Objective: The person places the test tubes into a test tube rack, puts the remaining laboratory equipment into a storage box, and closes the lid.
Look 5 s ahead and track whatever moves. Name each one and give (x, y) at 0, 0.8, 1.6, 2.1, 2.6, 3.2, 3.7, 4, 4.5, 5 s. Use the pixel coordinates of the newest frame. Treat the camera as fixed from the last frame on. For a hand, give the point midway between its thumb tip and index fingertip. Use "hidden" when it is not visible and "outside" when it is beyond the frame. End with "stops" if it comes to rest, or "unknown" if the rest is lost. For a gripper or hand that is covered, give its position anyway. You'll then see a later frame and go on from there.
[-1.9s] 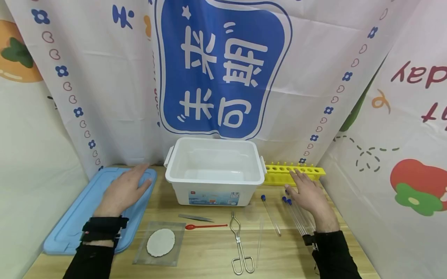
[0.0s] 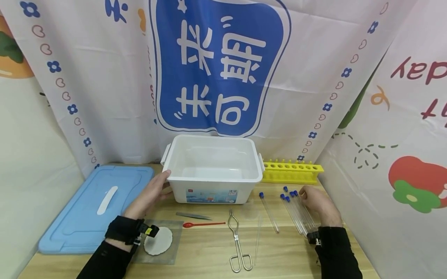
clear test tube with blue cap: (305, 211) (310, 205) (313, 180) (319, 172) (321, 163) (322, 157) (320, 159) (318, 164) stops
right hand: (295, 197) (298, 196) (303, 174) (312, 166) (317, 155) (319, 149) (316, 152) (314, 157) (312, 161) (312, 161)

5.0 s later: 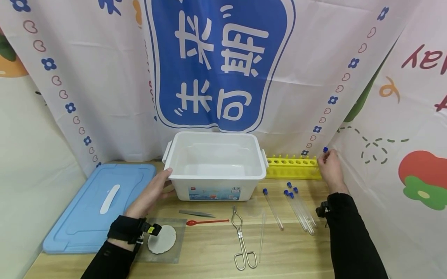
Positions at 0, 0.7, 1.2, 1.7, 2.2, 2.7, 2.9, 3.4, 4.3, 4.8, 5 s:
right hand: (317, 156) (318, 155) (319, 156) (306, 158) (290, 167) (278, 174) (274, 177) (265, 184) (265, 199) (262, 195) (263, 194)

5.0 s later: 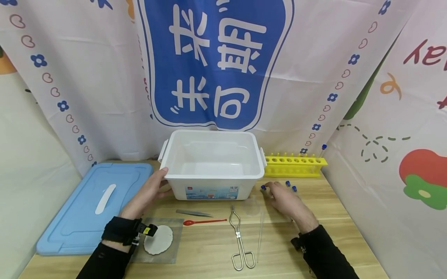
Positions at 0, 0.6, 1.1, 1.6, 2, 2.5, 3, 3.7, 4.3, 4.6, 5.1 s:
clear test tube with blue cap: (277, 205) (281, 186) (289, 170) (300, 164) (307, 161) (311, 161) (313, 161) (316, 158) (311, 155) (308, 157) (304, 158)
right hand: (261, 193) (268, 177) (282, 161) (295, 157) (305, 156) (309, 157) (311, 158) (313, 151) (308, 148) (305, 149) (300, 151)

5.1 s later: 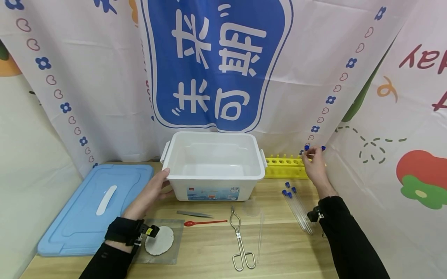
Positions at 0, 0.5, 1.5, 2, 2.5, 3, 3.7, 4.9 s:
clear test tube with blue cap: (304, 208) (304, 208) (304, 208) (304, 208) (304, 208) (304, 209) (307, 205) (306, 179)
right hand: (300, 152) (300, 154) (300, 158) (290, 172) (289, 185) (291, 189) (290, 190) (291, 166)

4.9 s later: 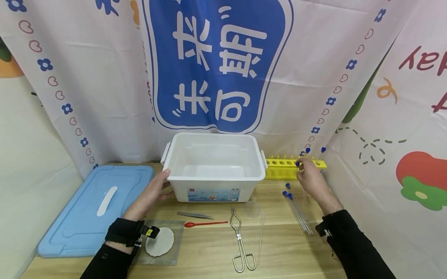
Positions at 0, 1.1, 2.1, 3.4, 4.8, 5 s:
clear test tube with blue cap: (306, 180) (304, 157) (299, 155) (293, 161) stops
right hand: (291, 167) (296, 144) (294, 142) (289, 151) (285, 165) (283, 172)

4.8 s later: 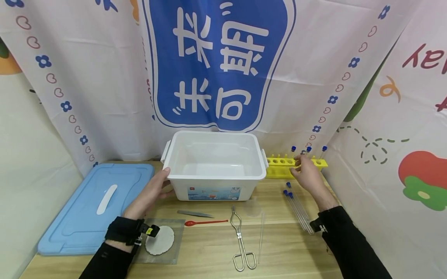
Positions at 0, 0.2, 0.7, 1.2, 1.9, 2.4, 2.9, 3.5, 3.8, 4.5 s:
clear test tube with blue cap: (299, 203) (299, 203) (299, 203) (299, 203) (301, 202) (301, 195) (298, 187) (294, 177) (292, 170) (285, 159)
right hand: (286, 164) (284, 170) (281, 180) (282, 183) (285, 185) (285, 180) (282, 172) (280, 162) (279, 156) (276, 146)

